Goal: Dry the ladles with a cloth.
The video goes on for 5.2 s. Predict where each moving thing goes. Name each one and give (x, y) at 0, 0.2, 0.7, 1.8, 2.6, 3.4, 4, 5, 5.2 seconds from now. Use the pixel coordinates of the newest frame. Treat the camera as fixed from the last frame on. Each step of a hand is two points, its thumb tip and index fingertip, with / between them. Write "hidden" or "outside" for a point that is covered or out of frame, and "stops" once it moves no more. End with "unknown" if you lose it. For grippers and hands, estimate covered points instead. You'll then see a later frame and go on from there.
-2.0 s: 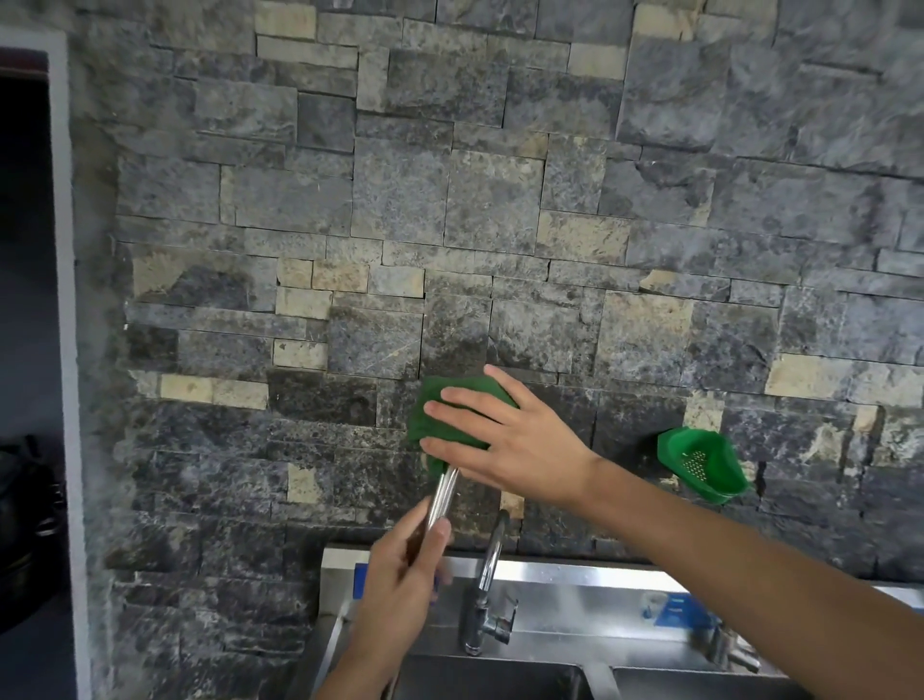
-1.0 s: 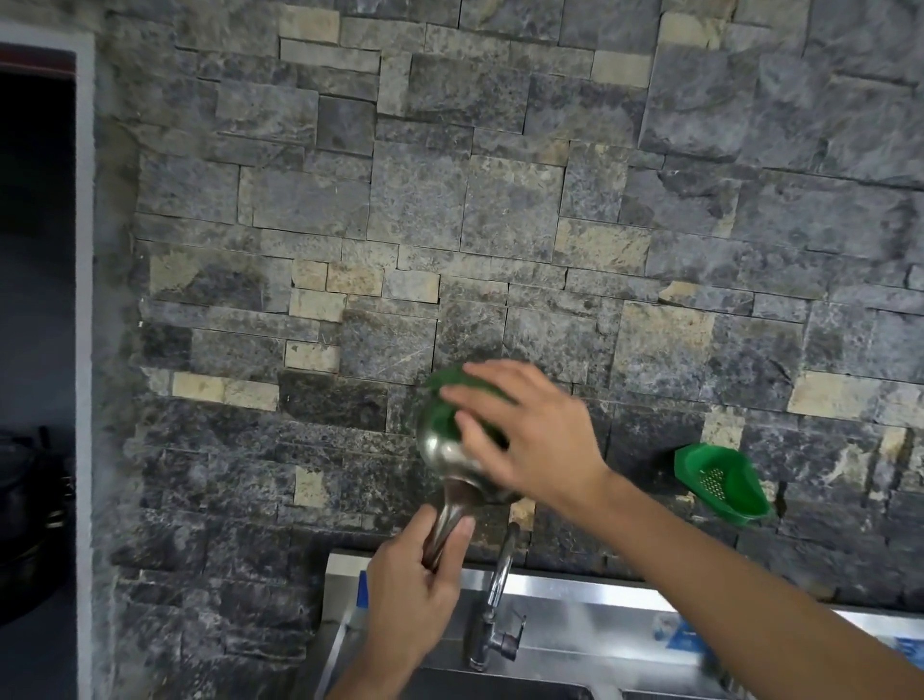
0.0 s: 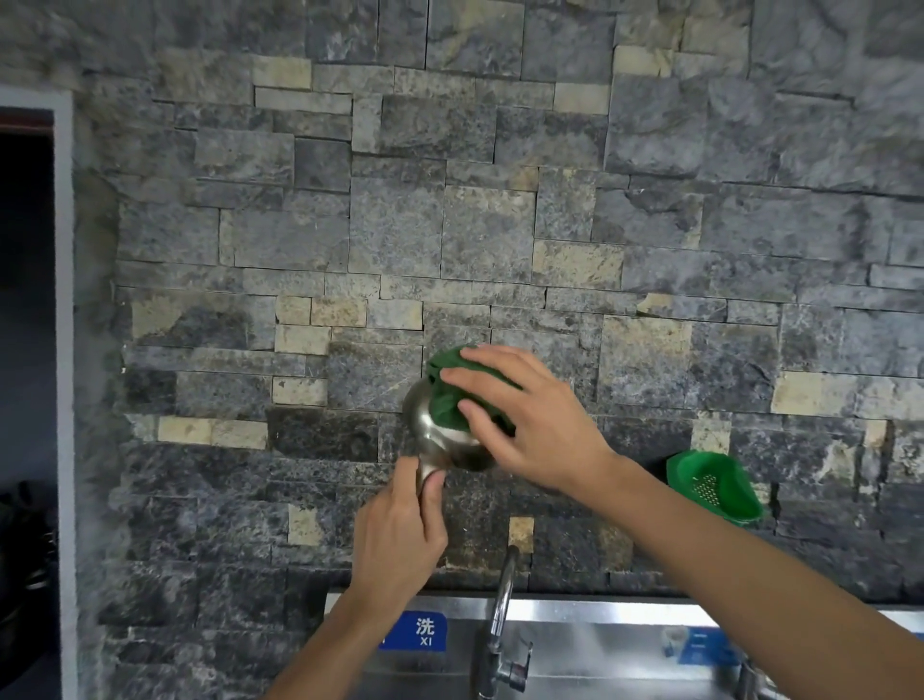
steel ladle with dark wooden handle: (435, 447) (439, 451) (405, 445) (416, 439) (454, 467) (438, 461) (427, 467) (438, 476) (438, 480)
green cloth: (462, 387) (461, 390) (452, 409) (444, 351) (464, 395) (454, 397) (470, 403) (467, 394) (436, 413)
left hand: (436, 472)/(430, 478) (438, 477)/(424, 469) (391, 467)/(395, 481) (427, 442)/(445, 472) (439, 421)/(467, 485) (429, 420)/(455, 484) (425, 445)/(431, 485) (441, 478)/(438, 535) (446, 488)/(450, 536)
right hand: (466, 398)/(452, 368) (470, 398)/(455, 370) (460, 412)/(440, 386) (470, 401)/(419, 370) (510, 448)/(443, 419) (471, 447)/(428, 400) (504, 414)/(459, 382) (490, 402)/(467, 370) (442, 444)/(427, 416)

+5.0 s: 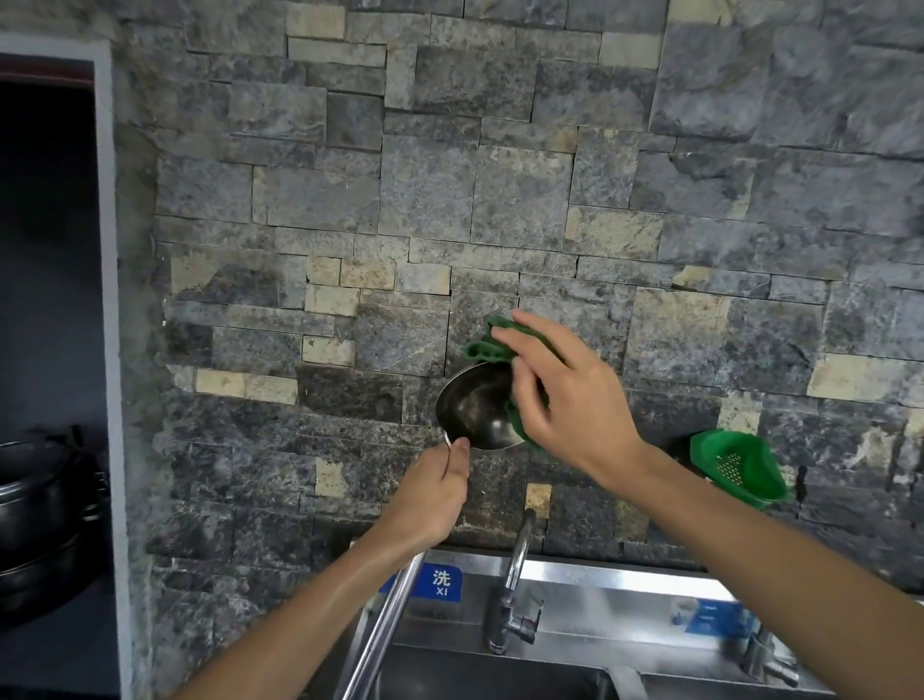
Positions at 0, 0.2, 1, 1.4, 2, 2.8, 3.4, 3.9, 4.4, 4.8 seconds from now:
steel ladle with dark wooden handle: (465, 433) (465, 437) (409, 405) (431, 430) (515, 653) outside outside outside outside outside
green cloth: (498, 354) (465, 371) (461, 397) (504, 464) outside outside outside outside outside outside
left hand: (467, 435)/(463, 488) (472, 445)/(474, 490) (418, 409)/(420, 450) (434, 428)/(439, 471) (528, 514)/(540, 565) (717, 602)/(751, 646) outside outside outside outside
right hand: (521, 361)/(499, 330) (471, 401)/(457, 373) (485, 452)/(445, 430) (517, 490)/(500, 489) (633, 664)/(589, 632) outside outside outside outside outside

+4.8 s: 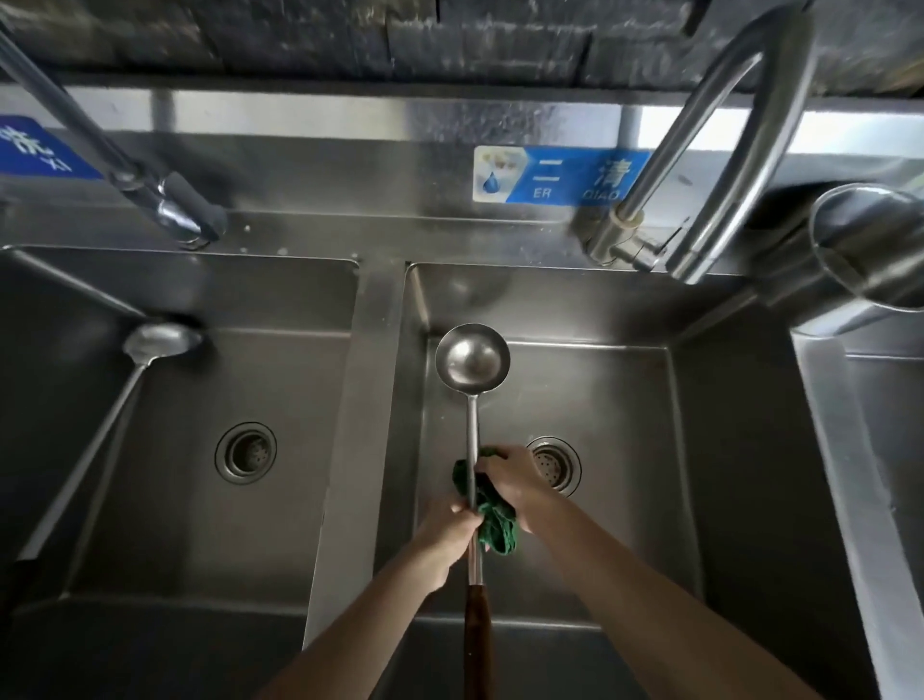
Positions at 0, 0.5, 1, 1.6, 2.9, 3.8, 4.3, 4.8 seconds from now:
steel ladle with dark wooden handle: (472, 455) (454, 446) (455, 455) (437, 463) (437, 463) (437, 463) (437, 463) hidden
green cloth: (492, 509) (472, 496) (481, 499) (491, 497) outside outside (67, 502) (38, 511)
left hand: (476, 512)/(483, 507) (457, 502)/(472, 501) (469, 505)/(469, 510) (480, 510)/(501, 472) outside outside (22, 519)/(22, 513) (32, 564)/(43, 575)
right hand: (480, 475)/(465, 471) (460, 473)/(449, 444) (473, 477)/(469, 450) (505, 477)/(476, 439) outside outside (51, 475)/(93, 467) (26, 486)/(62, 476)

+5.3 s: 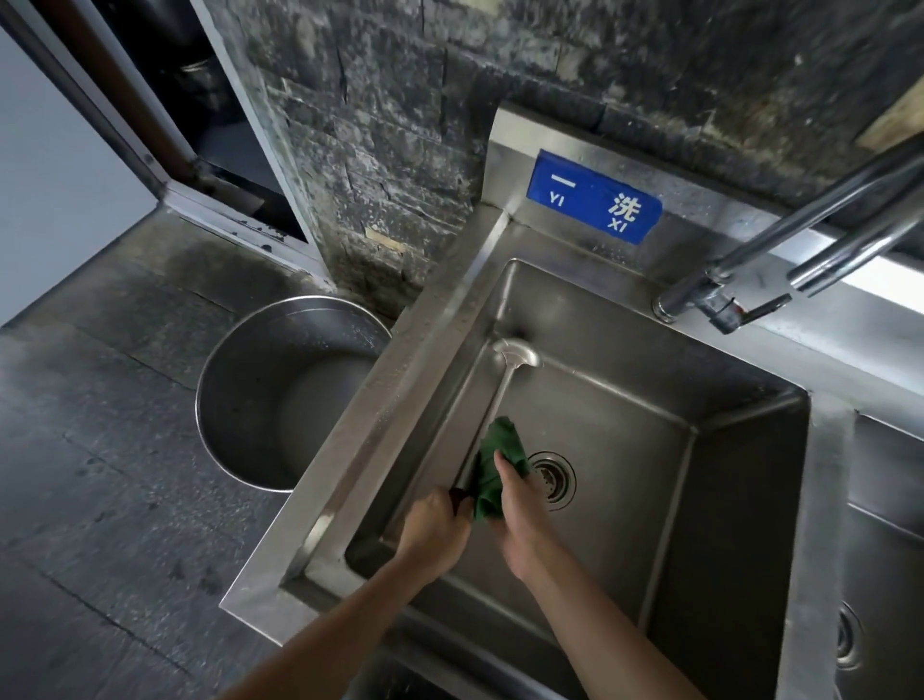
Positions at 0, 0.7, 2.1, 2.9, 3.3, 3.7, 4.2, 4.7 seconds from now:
steel ladle with light wooden handle: (487, 421) (509, 375) (663, 119) (599, 254) (614, 250) (631, 246) (658, 239) (684, 183)
green cloth: (497, 465) (432, 481) (591, 197) outside (723, 206) (799, 74) outside hidden
left hand: (468, 497)/(461, 512) (431, 534)/(425, 536) (573, 302)/(542, 351) (582, 368)/(568, 362) unknown
right hand: (491, 458)/(486, 452) (397, 476)/(405, 477) (571, 150)/(578, 135) (886, 204)/outside (669, 353)/(666, 205) (715, 210)/outside (761, 138)/outside outside

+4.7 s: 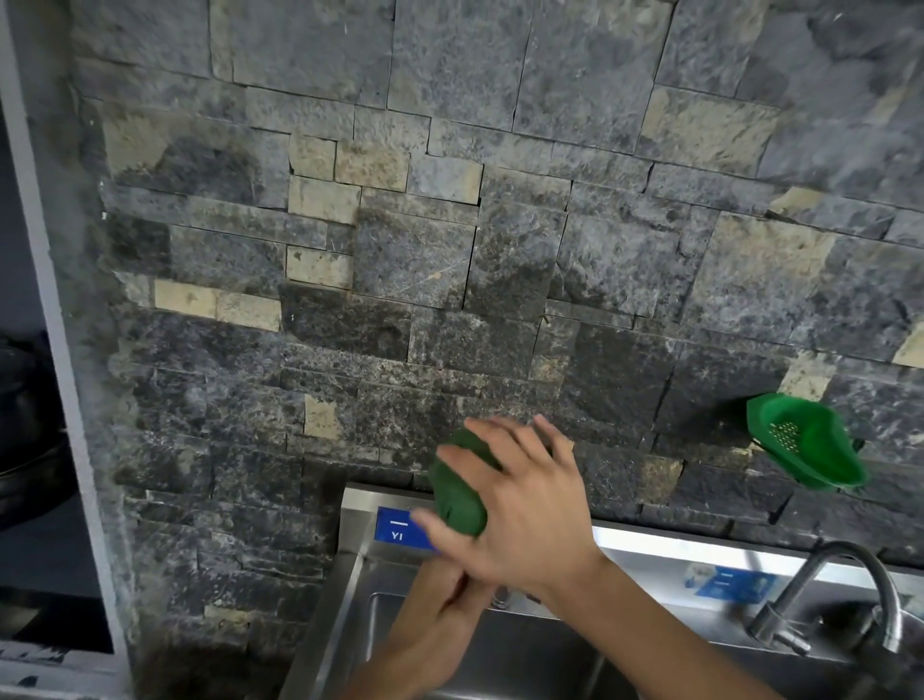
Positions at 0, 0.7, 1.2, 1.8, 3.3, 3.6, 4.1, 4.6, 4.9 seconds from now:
steel ladle with light wooden handle: (453, 541) (451, 501) (455, 493) (439, 473) (425, 432) (441, 449) (432, 453) (491, 523) (546, 594)
green cloth: (462, 483) (508, 439) (534, 418) (497, 408) (478, 419) (504, 371) (506, 456) (572, 602) outside
left hand: (497, 569)/(501, 554) (470, 533)/(475, 547) (467, 548)/(467, 495) (448, 484)/(457, 437) (434, 445)/(446, 432) (444, 457)/(458, 463) (434, 466)/(445, 459) (494, 516)/(510, 509) (551, 576)/(567, 592)
right hand: (417, 515)/(442, 459) (495, 398)/(487, 389) (526, 400)/(541, 363) (462, 421)/(474, 367) (519, 476)/(457, 426) (524, 405)/(471, 372) (550, 525)/(492, 471) (588, 647)/(568, 582) outside/(555, 697)

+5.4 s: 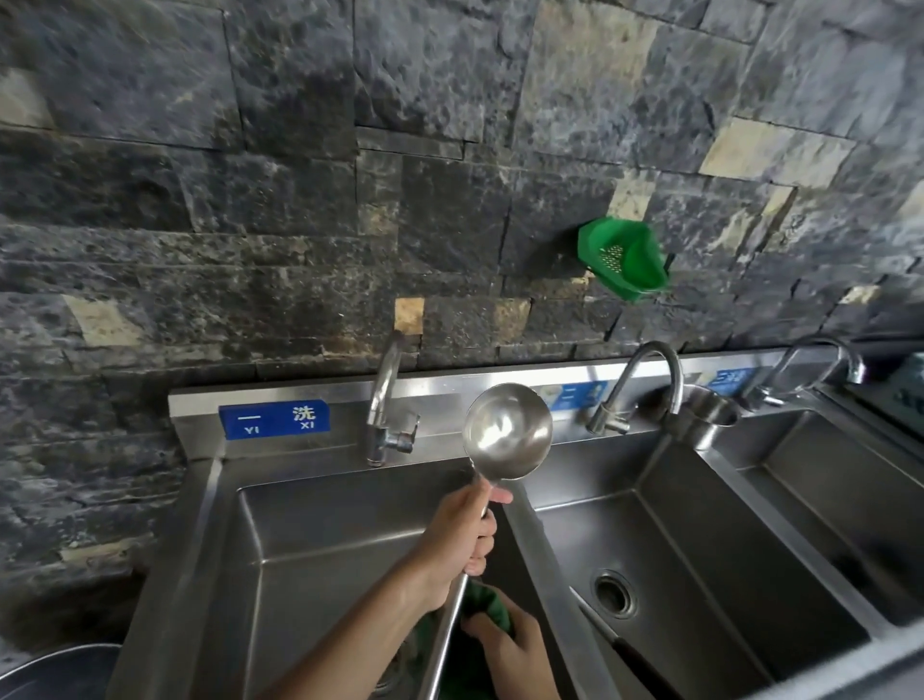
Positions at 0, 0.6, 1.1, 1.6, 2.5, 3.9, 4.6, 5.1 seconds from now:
steel ladle with light wooden handle: (485, 483) (652, 493) (669, 526) (609, 572) (581, 618) (591, 636) stops
green cloth: (465, 642) (661, 586) (702, 576) (636, 578) (584, 569) (650, 516) (661, 514) (687, 595)
left hand: (488, 478)/(509, 497) (614, 463)/(631, 474) (666, 537)/(670, 548) (597, 567)/(598, 572) (557, 567)/(546, 570) (640, 515)/(623, 496) (640, 479)/(612, 462) (728, 616)/(670, 560)
right hand: (461, 634)/(439, 604) (647, 572)/(637, 568) (675, 569)/(681, 576) (614, 574)/(618, 576) (574, 572)/(576, 569) (669, 490)/(635, 499) (715, 481)/(667, 486) (677, 498)/(680, 558)

